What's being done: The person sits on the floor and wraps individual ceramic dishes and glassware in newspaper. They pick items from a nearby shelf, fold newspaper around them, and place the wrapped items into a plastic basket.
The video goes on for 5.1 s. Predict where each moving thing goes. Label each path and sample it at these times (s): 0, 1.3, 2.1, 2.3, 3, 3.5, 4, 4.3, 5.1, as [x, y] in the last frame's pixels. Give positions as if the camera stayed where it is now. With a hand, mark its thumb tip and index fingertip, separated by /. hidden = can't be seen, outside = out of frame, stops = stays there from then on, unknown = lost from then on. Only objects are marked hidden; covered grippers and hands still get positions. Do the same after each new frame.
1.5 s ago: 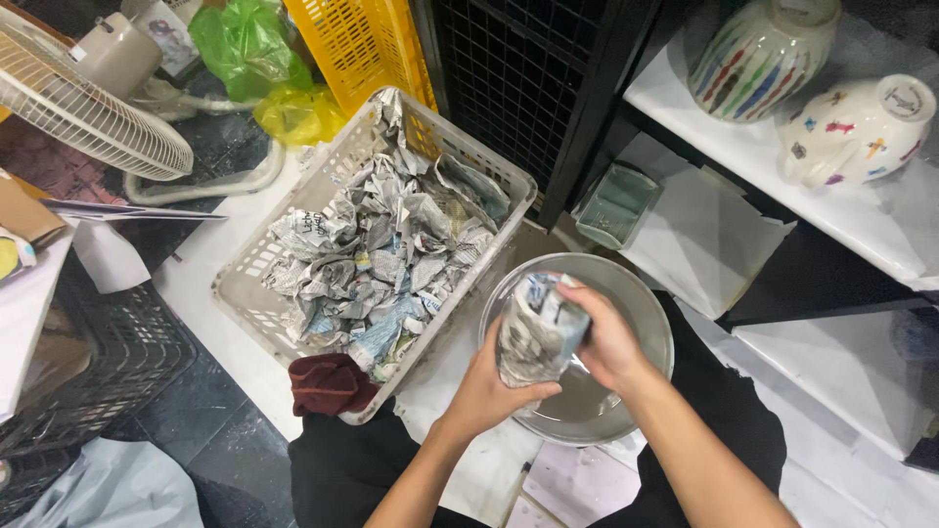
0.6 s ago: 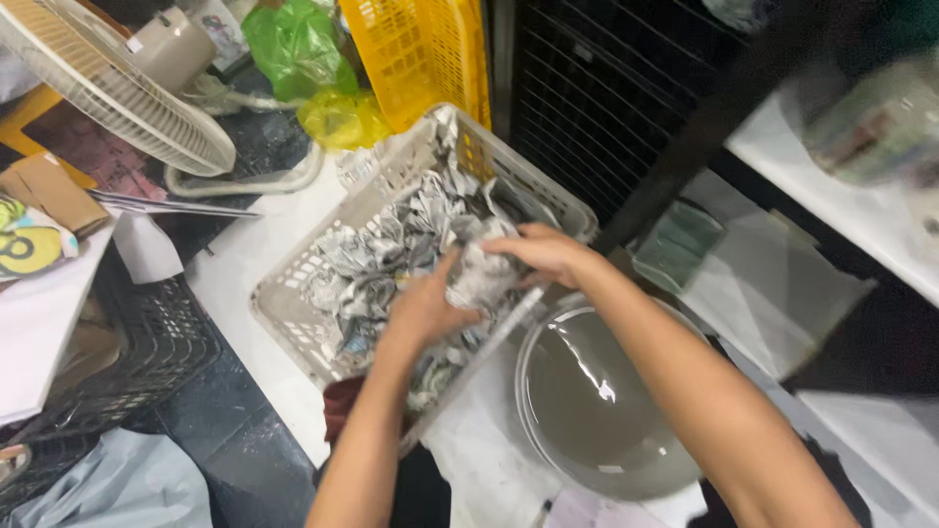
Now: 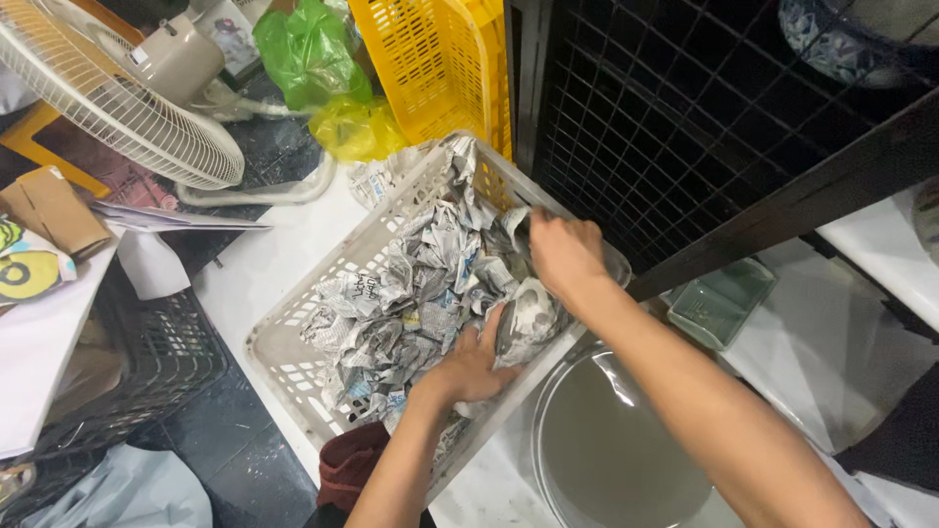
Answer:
newspaper-wrapped bundle: [527, 321] [516, 381] [516, 381] [516, 381] [516, 381] hidden hidden hidden hidden
newspaper sheet with red masthead: [516, 232] [585, 291] [608, 403] [615, 385] [674, 366] [589, 319] [583, 325] [584, 334] [571, 312]
left hand: [518, 376]/[496, 301] [510, 329]/[445, 249] [567, 446]/[531, 359] [567, 427]/[533, 345] [571, 469]/[579, 445] [575, 463]/[557, 414] [539, 455]/[532, 391] [523, 463]/[523, 374] [539, 416]/[515, 350]
right hand: [541, 238]/[541, 209] [702, 307]/[715, 290] [657, 459]/[674, 382] [664, 397]/[655, 379] [799, 366]/[772, 345] [673, 412]/[670, 388] [687, 391]/[681, 382] [687, 422]/[683, 368] [707, 321]/[666, 309]

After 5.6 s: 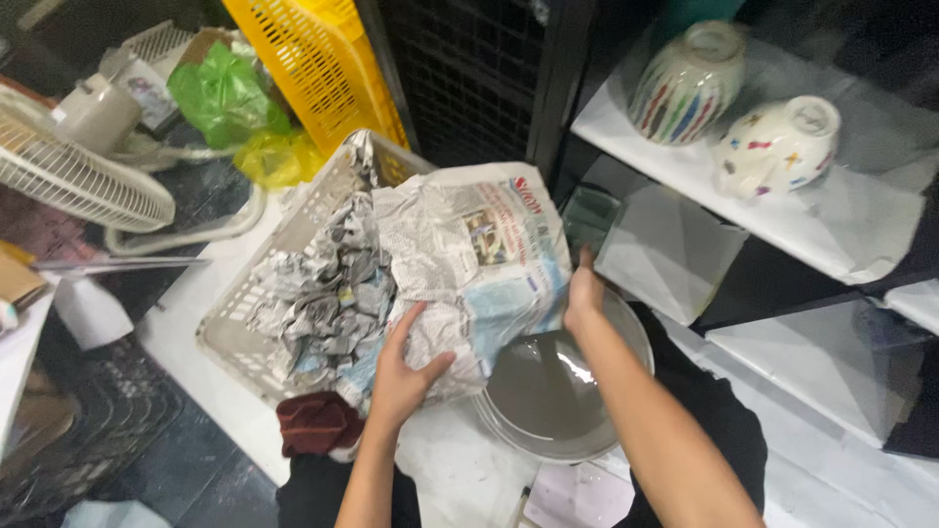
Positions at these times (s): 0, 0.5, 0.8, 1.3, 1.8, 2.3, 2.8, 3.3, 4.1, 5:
newspaper sheet with red masthead: [472, 271] [473, 271] [468, 268] [462, 278] [461, 271] [453, 265] [447, 255] [446, 262] [453, 264] [463, 259]
clear ribbed drinking glass: hidden hidden outside outside [937, 99] [589, 298] [485, 313] [473, 324] [474, 314] [468, 337]
left hand: [453, 358]/[424, 305] [462, 359]/[434, 302] [460, 359]/[434, 303] [454, 359]/[433, 313] [449, 360]/[418, 300] [433, 354]/[357, 300] [407, 338]/[422, 325] [420, 375]/[437, 310] [425, 328]/[441, 316] [426, 335]/[446, 318]
right hand: [585, 246]/[577, 254] [851, 32]/outside [746, 11]/outside [769, 3]/outside [793, 124]/outside [557, 313]/[577, 257] [490, 348]/[490, 289] [480, 353]/[471, 292] [543, 287]/[570, 240] [527, 313]/[520, 294]

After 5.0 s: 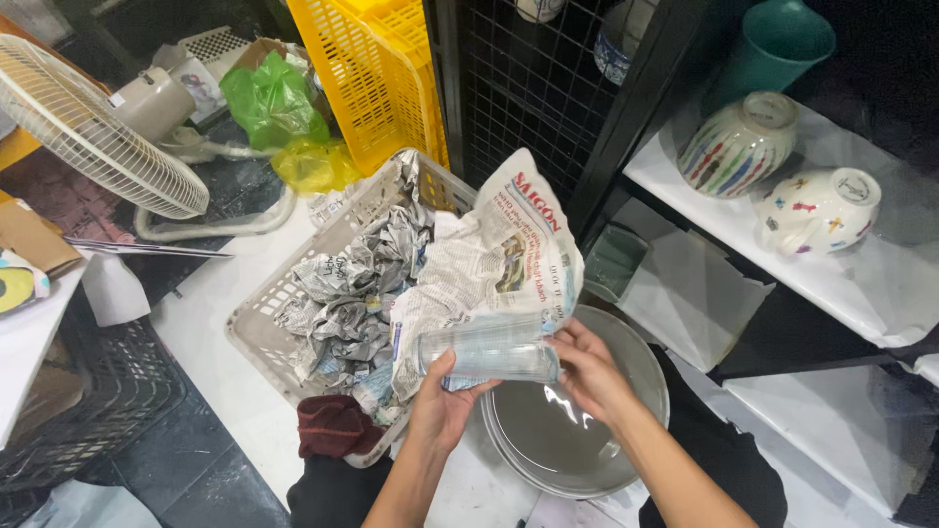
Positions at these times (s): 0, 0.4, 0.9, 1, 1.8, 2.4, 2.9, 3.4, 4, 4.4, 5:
newspaper sheet with red masthead: [491, 282] [494, 305] [495, 304] [499, 303] [526, 291] [522, 293] [515, 297] [521, 296] [510, 296] [503, 301] [505, 289]
clear ribbed drinking glass: [489, 358] [505, 365] [511, 358] [511, 358] [534, 362] [528, 366] [531, 366] [547, 367] [526, 369] [519, 374] [525, 370]
left hand: [449, 352]/[467, 337] [477, 370]/[485, 349] [483, 371]/[473, 341] [486, 373]/[471, 342] [446, 393]/[468, 340] [464, 402]/[478, 358] [472, 381]/[473, 362] [492, 425]/[496, 388] [483, 390]/[435, 329] [478, 397]/[452, 334] [475, 389]/[462, 348]
right hand: [549, 340]/[542, 321] [527, 365]/[529, 346] [533, 360]/[531, 354] [534, 360]/[533, 354] [551, 370]/[546, 362] [541, 369]/[544, 365] [545, 368]/[548, 366] [567, 367]/[560, 370] [548, 372]/[547, 372] [543, 377]/[539, 372] [556, 360]/[548, 323]

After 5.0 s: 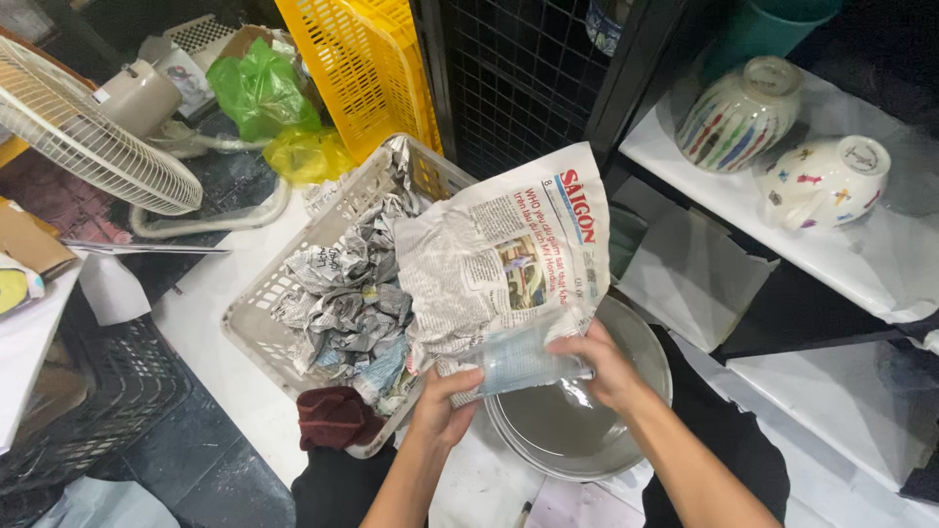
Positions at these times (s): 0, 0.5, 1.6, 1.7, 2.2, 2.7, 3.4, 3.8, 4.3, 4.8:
newspaper sheet with red masthead: [503, 276] [506, 287] [522, 313] [524, 316] [514, 321] [512, 330] [509, 334] [538, 372] stops
left hand: [474, 377]/[461, 336] [471, 363]/[485, 352] [510, 402]/[484, 356] [499, 387]/[487, 360] [476, 361]/[485, 355] [474, 366]/[483, 360] [469, 366]/[478, 364] [492, 388]/[497, 383] [486, 380]/[493, 365] [498, 406]/[497, 358]
right hand: [556, 346]/[548, 309] [582, 316]/[561, 290] [579, 332]/[567, 334] [582, 330]/[568, 334] [582, 328]/[566, 303] [568, 341]/[585, 327] [572, 353]/[589, 323] [570, 385]/[552, 341] [550, 369]/[568, 359] [561, 359]/[572, 355]

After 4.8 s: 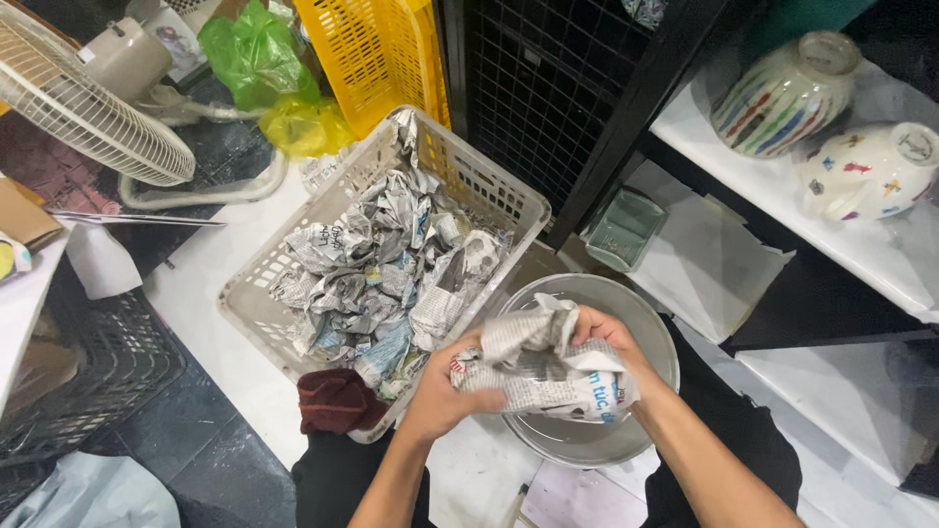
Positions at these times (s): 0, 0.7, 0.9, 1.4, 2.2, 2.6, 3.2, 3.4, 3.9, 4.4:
newspaper sheet with red masthead: [543, 365] [552, 348] [538, 340] [523, 354] [540, 372] [536, 384] [545, 374] [546, 371] [539, 363] [549, 367]
left hand: [506, 396]/[505, 346] [509, 380]/[509, 353] [493, 369]/[493, 340] [492, 378]/[493, 347] [508, 392]/[511, 371] [499, 376]/[511, 335] [498, 402]/[516, 373] [520, 433]/[517, 366] [519, 407]/[508, 359] [515, 390]/[511, 349]
right hand: [570, 348]/[581, 344] [590, 309]/[579, 305] [634, 316]/[578, 299] [565, 367]/[557, 333] [557, 376]/[543, 313] [555, 386]/[537, 355] [569, 362]/[554, 348] [564, 345]/[546, 334] [620, 343]/[559, 319] [578, 404]/[569, 337]

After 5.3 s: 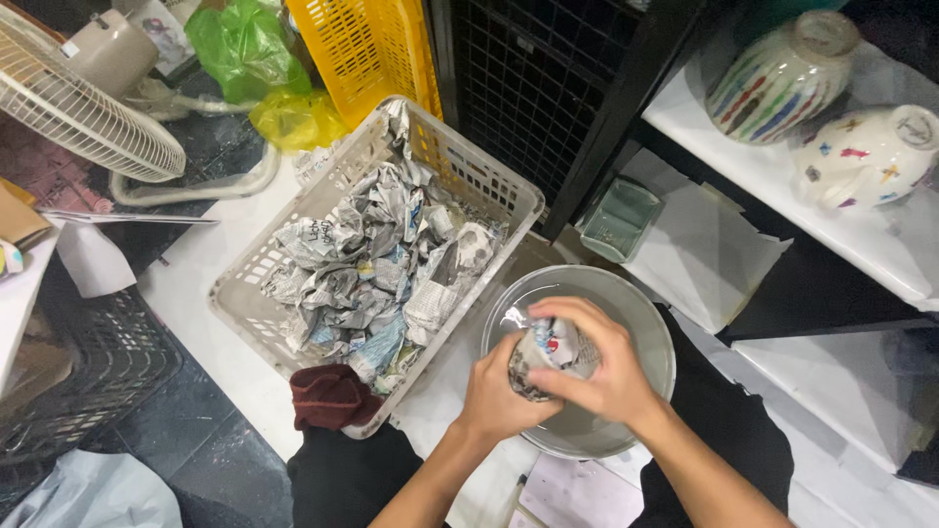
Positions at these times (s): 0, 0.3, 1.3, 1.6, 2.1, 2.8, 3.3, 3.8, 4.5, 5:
newspaper sheet with red masthead: [552, 356] [551, 369] [531, 368] [522, 364] [550, 347] [528, 357] [552, 342] [431, 249] [426, 168] [424, 184]
left hand: [559, 395]/[534, 335] [568, 421]/[555, 361] [555, 407]/[526, 335] [547, 397]/[518, 329] [524, 349]/[510, 319] [557, 401]/[540, 344] [558, 438]/[504, 318] [419, 306]/[397, 252] [461, 222]/[444, 200] [476, 239]/[476, 221]
right hand: [534, 382]/[536, 317] [539, 421]/[560, 353] [516, 426]/[536, 381] [506, 411]/[518, 381] [502, 361]/[530, 374] [535, 432]/[563, 303] [527, 365]/[584, 328] [461, 245]/[474, 235] [399, 186]/[421, 91] [424, 207]/[428, 160]

